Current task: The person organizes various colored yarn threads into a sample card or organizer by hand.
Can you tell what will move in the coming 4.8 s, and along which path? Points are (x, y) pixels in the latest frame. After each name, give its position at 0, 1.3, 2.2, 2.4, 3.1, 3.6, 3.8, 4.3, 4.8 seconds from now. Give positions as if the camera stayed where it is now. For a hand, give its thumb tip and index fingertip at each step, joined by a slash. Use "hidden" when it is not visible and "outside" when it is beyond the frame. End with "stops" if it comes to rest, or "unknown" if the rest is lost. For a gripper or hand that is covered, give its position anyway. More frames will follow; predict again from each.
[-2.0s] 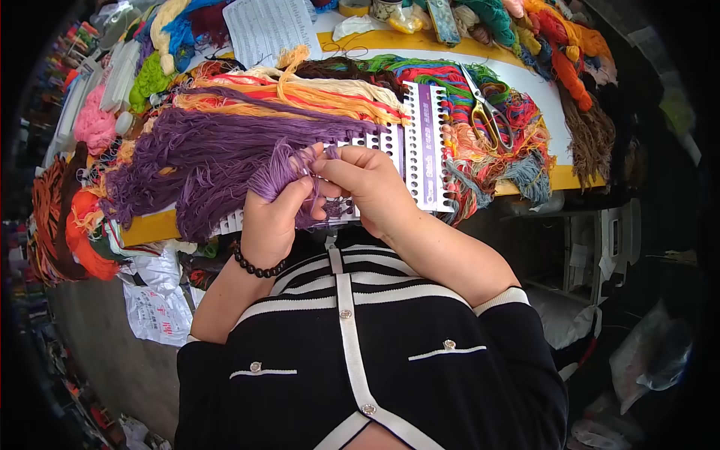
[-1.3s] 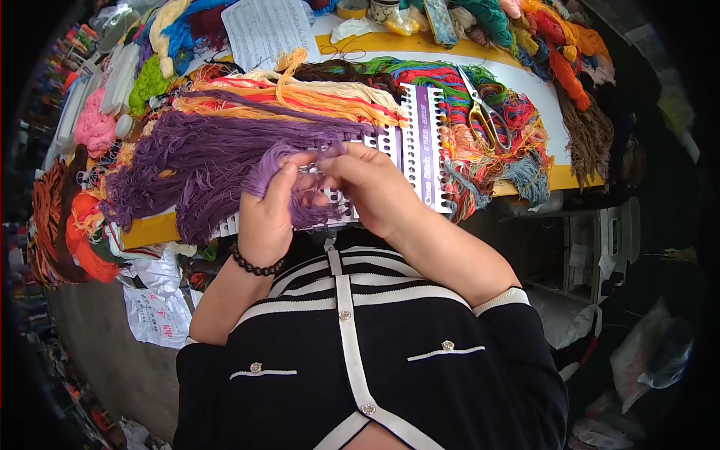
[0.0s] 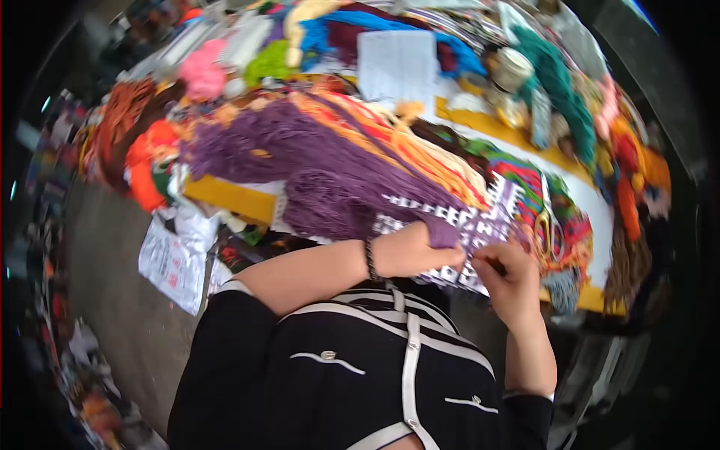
small purple yarn skein: (441, 233) (479, 190) (479, 185) (488, 193) (478, 179) (325, 130) (252, 135) (175, 255) (190, 283)
white and purple thread card: (495, 214) (488, 239) (487, 239) (487, 243) (479, 237) (476, 239) (477, 240) (480, 222) (480, 222)
left hand: (464, 256)/(458, 266) (488, 211)/(486, 209) (484, 212)/(483, 202) (492, 212)/(495, 202) (464, 186)/(471, 184) (288, 68)/(299, 60) (188, 75)/(201, 63) (168, 243)/(196, 210) (211, 266)/(211, 246)
right hand: (478, 265)/(478, 258) (495, 215)/(490, 226) (500, 222)/(495, 220) (501, 222)/(495, 218) (492, 220)/(487, 215) (491, 223)/(488, 217) (491, 214)/(486, 218) (284, 234)/(279, 223) (190, 296)/(183, 298)

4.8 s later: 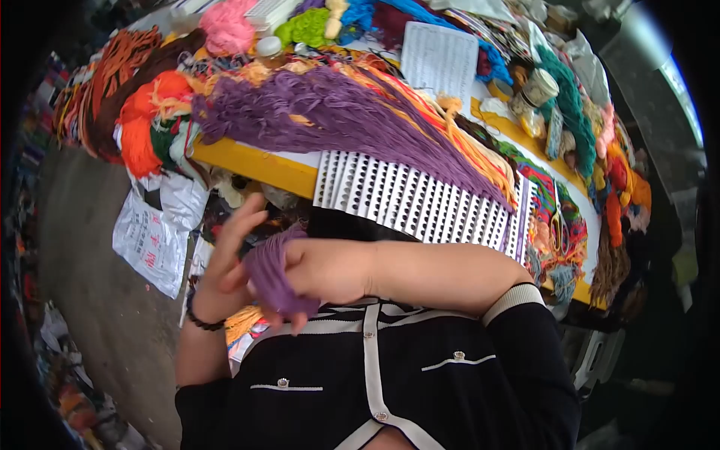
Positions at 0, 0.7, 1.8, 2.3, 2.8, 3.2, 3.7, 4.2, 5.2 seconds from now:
small purple yarn skein: (273, 273) (249, 273) (193, 305) (247, 299) (247, 299) (247, 299) (247, 299) (247, 299) hidden
left hand: (265, 248)/(262, 223) (233, 241)/(225, 218) (222, 324)/(210, 319) (250, 265)/(245, 257) (304, 161)/(306, 154) (312, 116)/(306, 111) (345, 123)/(357, 101) unknown
right hand: (259, 291)/(233, 292) (269, 306)/(255, 300) (307, 234)/(301, 234) (273, 348)/(274, 349) (407, 294)/(392, 280) (444, 160)/(444, 149) (423, 97)/(427, 95) (410, 105)/(414, 95) (416, 98)/(425, 90)

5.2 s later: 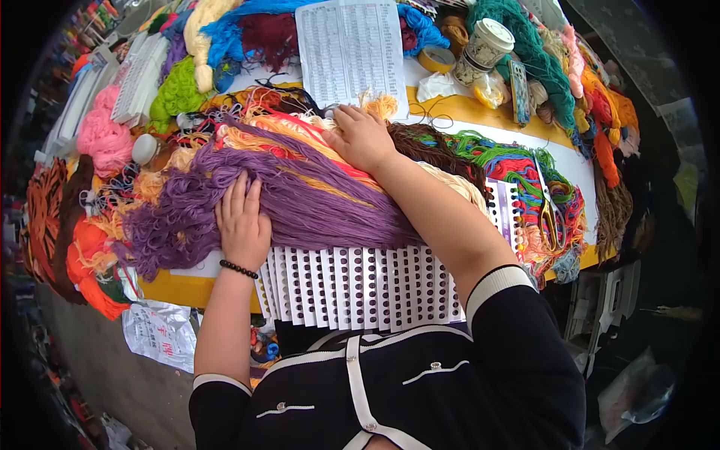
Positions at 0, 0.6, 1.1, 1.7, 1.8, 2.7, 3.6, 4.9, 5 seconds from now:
mustard yellow yarn skein: hidden hidden hidden (620, 203) (646, 205) (535, 278) outside (374, 380) (354, 382)
left hand: (256, 214)/(255, 182) (252, 207)/(254, 176) (241, 210)/(245, 180) (241, 208)/(244, 177) (243, 207)/(245, 178) (254, 262)/(251, 234) (382, 370)/(395, 338) (212, 342)/(197, 325) (239, 359)/(229, 336)
right hand: (327, 134)/(337, 111) (561, 239)/(562, 233) (590, 225)/(594, 221) (651, 184)/(645, 181) (679, 192)/(674, 184) (547, 286)/(554, 281) outside/(555, 447) (453, 366)/(450, 367) (401, 385)/(397, 376)

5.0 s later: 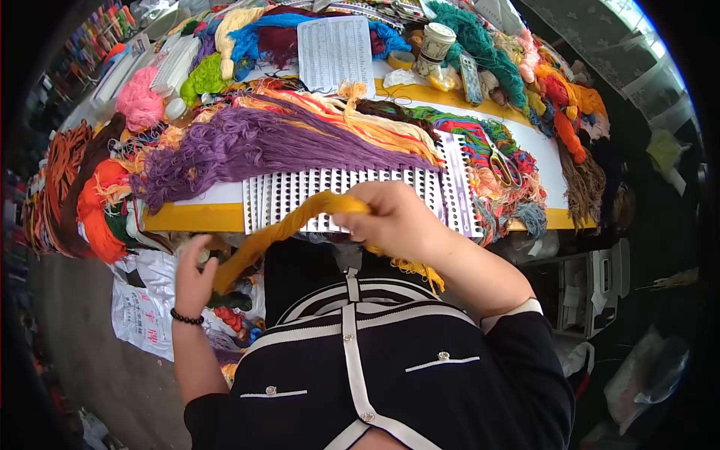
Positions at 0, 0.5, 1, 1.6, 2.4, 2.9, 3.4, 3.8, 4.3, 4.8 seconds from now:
mustard yellow yarn skein: (304, 214) (194, 271) (202, 245) (208, 239) (207, 243) (191, 265) (214, 186) (213, 185) (203, 180) (162, 199)
thin mustard yellow thread length: hidden hidden hidden hidden (253, 217) (379, 148) (389, 162) (394, 158) (375, 161) (215, 191)
left hand: (215, 256)/(212, 238) (139, 252)/(150, 224) (198, 233)/(209, 218) (227, 244)/(232, 216) (198, 239)/(210, 218) (168, 253)/(175, 241) (243, 183)/(236, 180) (239, 180)/(235, 176) (226, 170)/(225, 167) (170, 186)/(174, 179)
right hand: (344, 222)/(342, 218) (298, 283)/(275, 266) (256, 241)/(256, 240) (226, 231)/(225, 237) (249, 187)/(244, 194) (402, 30)/(406, 31) (249, 177)/(254, 188) (249, 175)/(254, 186) (253, 173)/(253, 172) (251, 176)/(252, 174)

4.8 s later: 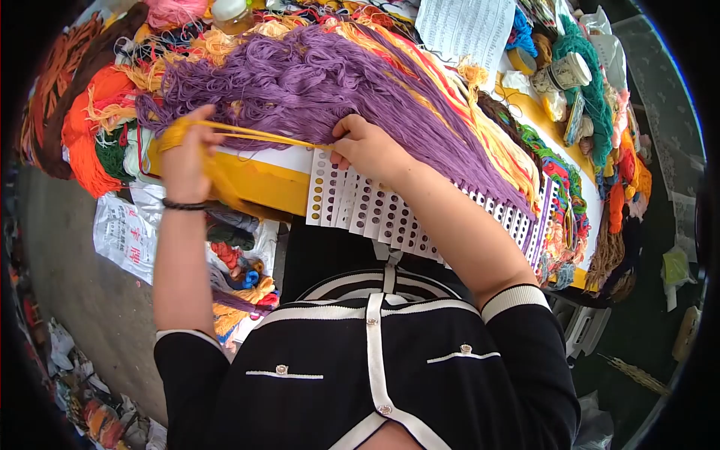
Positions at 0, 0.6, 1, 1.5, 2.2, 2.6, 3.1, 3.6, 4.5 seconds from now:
mustard yellow yarn skein: (186, 141) (230, 243) (285, 242) (241, 263) (268, 244) (270, 240) (279, 233) (278, 236) (224, 231)
thin mustard yellow thread length: (264, 136) (235, 136) stops
left hand: (203, 125)/(209, 111) (203, 220)/(218, 177) (242, 245)/(283, 247) (203, 235)/(224, 203) (294, 251)/(302, 209) (286, 230)/(300, 204) (309, 238)/(316, 206) (299, 241)/(313, 221) (154, 205)/(162, 184)
right hand: (339, 147)/(336, 140) (257, 297)/(246, 242) (262, 248)/(268, 256) (252, 282)/(267, 303) (300, 242)/(298, 242) (319, 239)/(309, 232) (324, 236)/(311, 231) (322, 227)/(311, 223) (597, 201)/(591, 193)

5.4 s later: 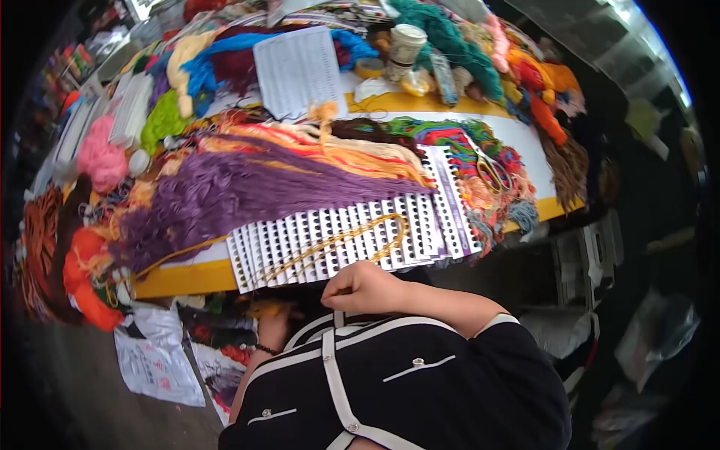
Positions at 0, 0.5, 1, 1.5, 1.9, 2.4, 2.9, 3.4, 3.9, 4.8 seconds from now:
mustard yellow yarn skein: (268, 308) (261, 307) (269, 307) (269, 302) (264, 302) (268, 303) (273, 305) (268, 305) (266, 304) (201, 306)
thin mustard yellow thread length: (349, 234) (349, 234) (409, 240) (423, 239) stops
left hand: (290, 308)/(295, 305) (287, 302)/(294, 302) (286, 308)/(290, 303) (285, 306)/(290, 296) (280, 305)/(286, 295) (285, 306)/(290, 300) (292, 302)/(295, 300) (292, 297)/(299, 301) (292, 297)/(299, 300) (192, 295)/(200, 285)
right hand: (331, 304)/(328, 301) (328, 302)/(327, 302) (510, 163)/(509, 163) (505, 183)/(505, 184) (505, 183)/(505, 183) (505, 183)/(505, 182) (507, 184)/(511, 176) (507, 187)/(514, 177) (505, 184)/(513, 174) (412, 146)/(411, 140)

